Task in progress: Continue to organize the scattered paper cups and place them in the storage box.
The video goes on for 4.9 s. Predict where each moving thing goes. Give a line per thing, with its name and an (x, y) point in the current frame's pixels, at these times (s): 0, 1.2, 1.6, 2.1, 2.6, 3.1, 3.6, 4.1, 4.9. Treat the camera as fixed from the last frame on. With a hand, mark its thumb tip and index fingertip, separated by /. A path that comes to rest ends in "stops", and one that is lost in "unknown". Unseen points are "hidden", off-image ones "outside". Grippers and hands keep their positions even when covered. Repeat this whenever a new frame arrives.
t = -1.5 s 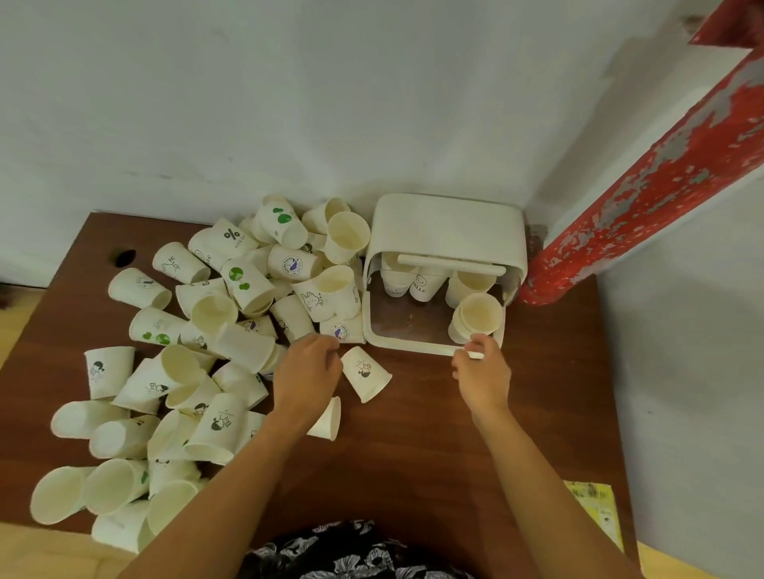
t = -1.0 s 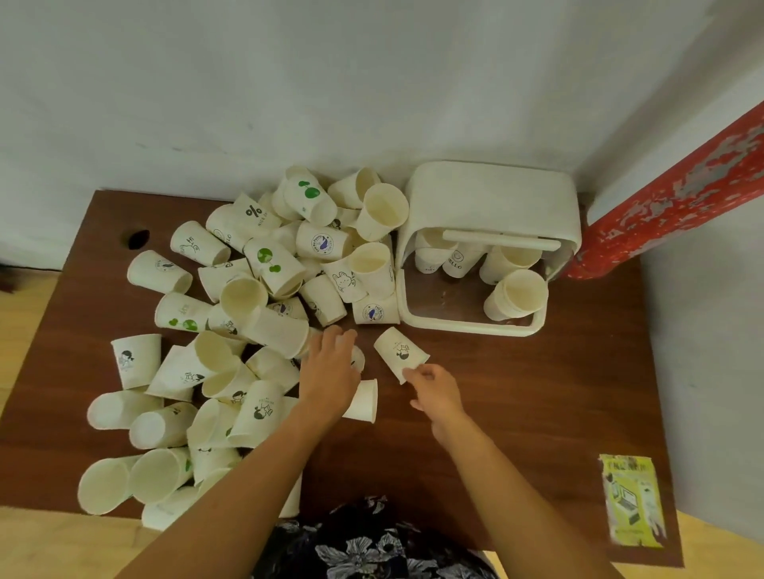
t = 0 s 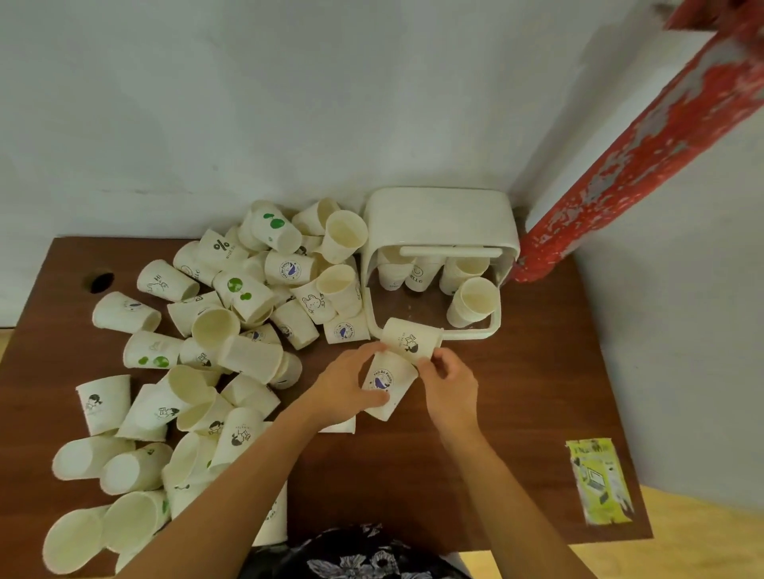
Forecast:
paper cup with black cartoon print: (411, 340) (482, 392) (507, 363) (510, 291) hidden hidden hidden hidden hidden
paper cup with blue logo: (387, 383) (423, 404) (423, 349) (444, 290) (481, 286) (478, 298) stops
white paper cup: (338, 421) (338, 421) (338, 421) (338, 421) (338, 421) (338, 421) (338, 421) (327, 414) (382, 383)
paper cup with black cartoon print: (238, 439) (238, 439) (238, 439) (238, 439) (238, 439) (238, 439) (238, 439) (238, 439) (317, 370)
left hand: (387, 395)/(387, 345) (418, 409)/(399, 400) (422, 361)/(422, 345) (450, 310)/(455, 300) (483, 306)/(491, 299) (486, 310)/(489, 298) (357, 388)/(361, 377) (261, 475)/(267, 419) (279, 369)/(290, 358)
right hand: (423, 359)/(420, 350) (484, 411)/(479, 406) (511, 370)/(506, 361) (499, 310)/(492, 299) (518, 325)/(509, 319) (525, 333)/(512, 330) (421, 389)/(413, 385) (338, 414)/(346, 405) (396, 390)/(398, 379)

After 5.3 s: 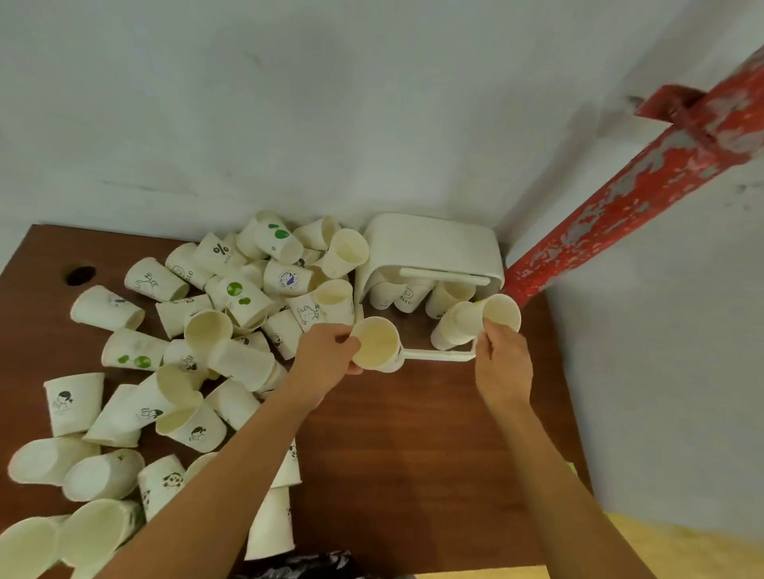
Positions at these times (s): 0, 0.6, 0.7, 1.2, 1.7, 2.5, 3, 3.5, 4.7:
paper cup with black cartoon print: (378, 344) (434, 317) (441, 312) (461, 311) (466, 316) (468, 321) (468, 321) (468, 321) hidden
white paper cup with small dark print: (344, 252) (344, 252) (344, 252) (344, 252) (344, 252) (344, 252) (349, 250) (443, 307) hidden
paper cup with green print: (243, 298) (243, 298) (243, 298) (243, 298) (243, 298) (243, 298) (255, 293) (381, 307) (488, 302)
left hand: (352, 341)/(364, 337) (433, 314)/(433, 308) (440, 308)/(439, 306) (467, 310)/(464, 309) (470, 309)/(459, 309) (272, 312)/(251, 283) (262, 301)/(236, 269) (374, 307)/(366, 301) (493, 292)/(486, 298)
right hand: (485, 334)/(480, 328) (479, 337)/(474, 314) (487, 336)/(485, 314) (513, 357)/(509, 338) (497, 358)/(489, 343) (359, 297)/(352, 269) (341, 283)/(339, 259) (449, 326)/(446, 313) (522, 304)/(508, 290)

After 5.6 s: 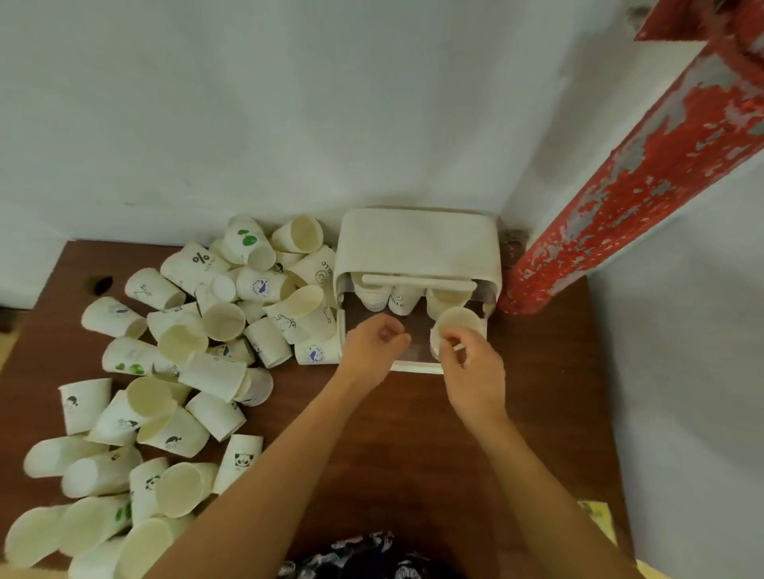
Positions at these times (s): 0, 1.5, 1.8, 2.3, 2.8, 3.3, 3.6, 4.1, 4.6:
paper cup with line drawing: (310, 310) (312, 310) (305, 325) (344, 331) (474, 323) (463, 336) hidden hidden hidden
white paper cup: (214, 375) (214, 382) (208, 374) (284, 380) (385, 339) (449, 310) (462, 319) (469, 325) (453, 324)
left hand: (406, 333)/(403, 330) (207, 391)/(205, 359) (205, 373)/(193, 357) (288, 398)/(296, 329) (372, 364)/(368, 356) (440, 342)/(438, 333) (460, 344)/(453, 336) (486, 344)/(464, 304) (459, 350)/(443, 327)
right hand: (446, 340)/(442, 331) (296, 347)/(298, 322) (293, 353)/(293, 342) (344, 360)/(344, 344) (470, 355)/(473, 334) (484, 366)/(482, 339) (500, 376)/(494, 355) (512, 382)/(505, 362) (502, 391)/(491, 371)

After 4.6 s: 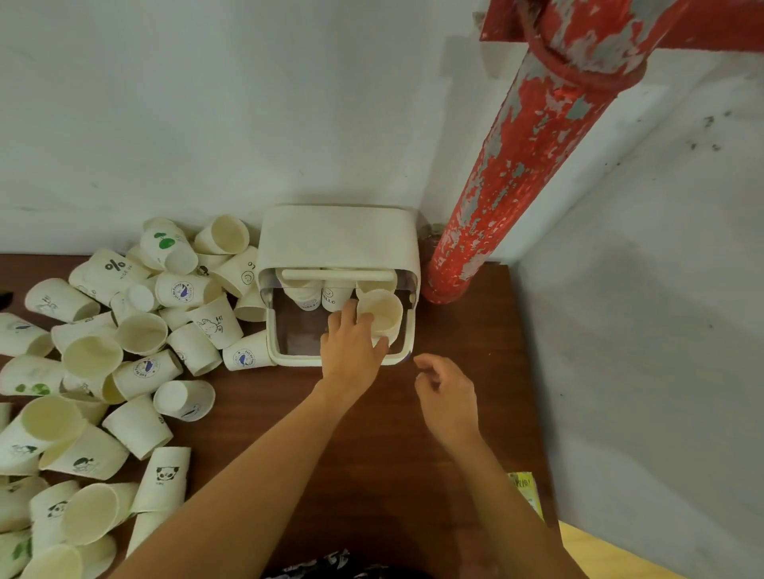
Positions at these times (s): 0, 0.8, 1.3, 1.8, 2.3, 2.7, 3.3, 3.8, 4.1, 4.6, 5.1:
paper cup with blue logo: (184, 400) (184, 400) (184, 400) (190, 418) (210, 378) (257, 404) (400, 305) hidden hidden hidden hidden
paper cup with dark print: (38, 432) (38, 432) (38, 432) (45, 404) (92, 382) (213, 360) (306, 334) (376, 302) (394, 297) (389, 312) (390, 311)
left hand: (385, 338)/(370, 318) (196, 425)/(197, 412) (44, 454)/(41, 414) (24, 434)/(20, 429) (59, 404)/(68, 387) (193, 386)/(204, 379) (300, 359)/(304, 348) (373, 330)/(379, 322) (399, 321)/(399, 322) (395, 317)/(392, 327) (394, 331)/(401, 325)
right hand: (424, 374)/(414, 356) (256, 442)/(246, 425) (158, 435)/(139, 392) (162, 429)/(165, 389) (186, 398)/(211, 381) (205, 446)/(249, 374) (397, 333)/(400, 321) (411, 339)/(419, 309) (421, 344)/(426, 319) (413, 354)/(416, 329) (401, 343)/(408, 300)

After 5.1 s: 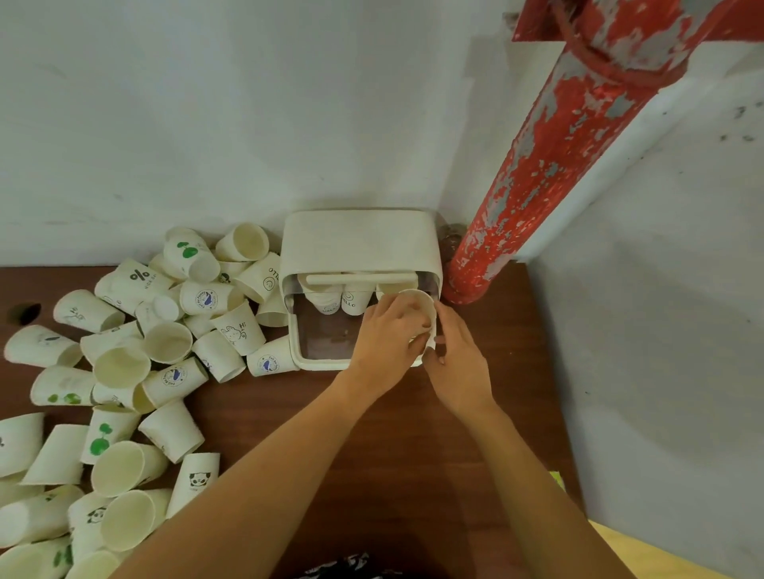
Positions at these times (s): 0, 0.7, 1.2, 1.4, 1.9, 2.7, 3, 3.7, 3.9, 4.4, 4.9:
paper cup with dark print: (413, 313) (413, 316) (414, 320) (412, 317) (407, 326) stops
paper cup with blue logo: (271, 358) (271, 358) (271, 358) (271, 358) (271, 358) (271, 358) (271, 358) (271, 358) (267, 355) (269, 376) (256, 383)
white paper cup: (122, 367) (122, 367) (122, 367) (122, 367) (122, 367) (122, 367) (122, 367) (127, 358) (113, 356) (147, 349) (161, 371)
left hand: (420, 333)/(426, 327) (421, 333)/(404, 295) (421, 335)/(404, 296) (411, 332)/(398, 296) (397, 325)/(398, 305) (337, 331)/(339, 316) (220, 343)/(222, 328) (113, 372)/(110, 353) (88, 367)/(89, 346) (140, 373)/(134, 367) (154, 378)/(157, 380)
right hand: (428, 345)/(433, 302) (423, 336)/(434, 295) (416, 341)/(417, 338) (410, 337)/(413, 338) (398, 333)/(414, 302) (379, 334)/(381, 314) (297, 357)/(293, 347) (260, 369)/(284, 357) (256, 361)/(283, 359) (255, 375)/(271, 363) (250, 395)/(259, 356)

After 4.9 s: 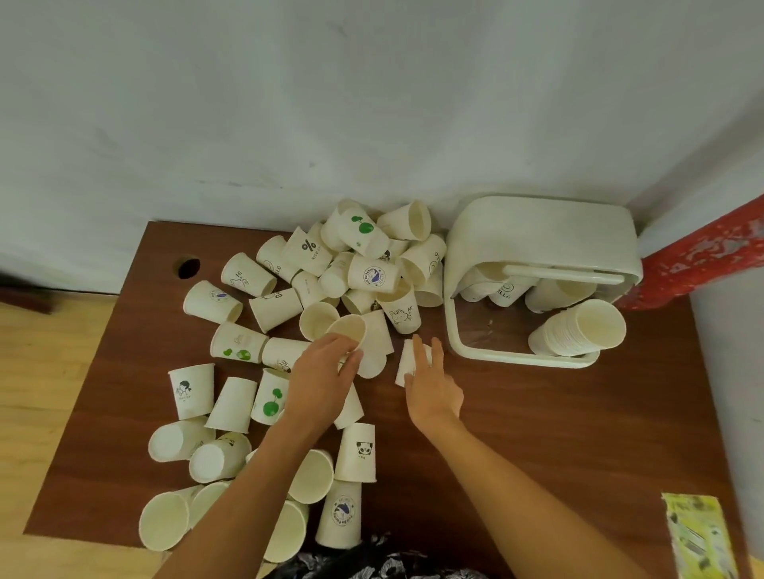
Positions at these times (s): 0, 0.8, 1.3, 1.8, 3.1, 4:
paper cup with blue logo: (412, 363) (636, 320) (608, 321) hidden hidden hidden
white paper cup: (355, 343) (533, 326) (619, 323) (634, 308) (595, 323) (595, 323)
paper cup with line drawing: (400, 308) (400, 308) (400, 308) (400, 308) (400, 308) (423, 332)
left hand: (357, 350)/(356, 352) (532, 343)/(533, 331) (627, 339)/(620, 344) (651, 329)/(639, 330) (386, 338)/(382, 324) (332, 329)/(336, 333)
right hand: (411, 374)/(419, 337) (647, 353)/(644, 337) (625, 351)/(610, 331) (655, 352)/(646, 327) (459, 350)/(445, 336) (430, 339)/(428, 332)

